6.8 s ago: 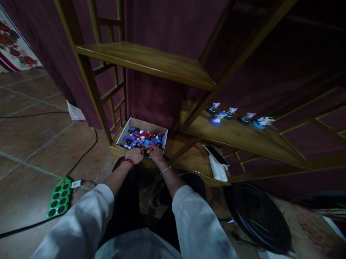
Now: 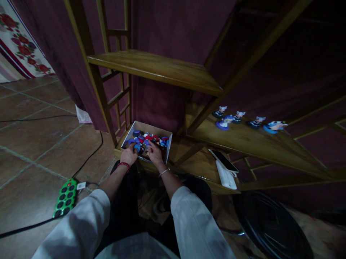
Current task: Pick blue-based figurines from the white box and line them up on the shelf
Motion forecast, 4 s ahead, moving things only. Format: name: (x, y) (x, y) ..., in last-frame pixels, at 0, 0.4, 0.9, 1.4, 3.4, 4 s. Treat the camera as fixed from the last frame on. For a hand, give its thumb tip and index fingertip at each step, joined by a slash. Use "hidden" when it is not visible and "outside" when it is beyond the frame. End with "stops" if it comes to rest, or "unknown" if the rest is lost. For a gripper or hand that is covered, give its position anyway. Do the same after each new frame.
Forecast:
right hand: (149, 149)/(147, 141) (146, 153)/(142, 144) stops

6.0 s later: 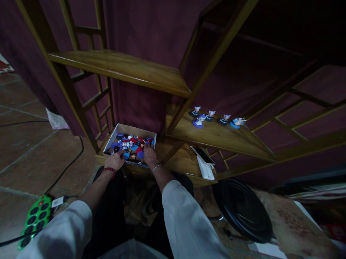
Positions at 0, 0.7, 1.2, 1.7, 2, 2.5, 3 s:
right hand: (145, 154)/(144, 147) (136, 152)/(133, 149) (138, 150)/(135, 147) (132, 145)/(128, 137) (131, 143)/(128, 137) (131, 144)/(126, 139) (129, 137)/(128, 135)

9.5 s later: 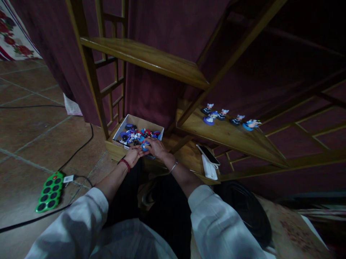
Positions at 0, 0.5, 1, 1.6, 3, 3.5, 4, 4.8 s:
left hand: (144, 147)/(144, 147) (144, 147)/(144, 147) (143, 146)/(143, 147) (143, 145)/(143, 145) (140, 143)/(140, 139) (141, 143)/(139, 145) stops
right hand: (146, 147)/(143, 143) (146, 146)/(143, 143) (144, 145)/(143, 142) (143, 144)/(144, 142) (145, 141)/(145, 137) stops

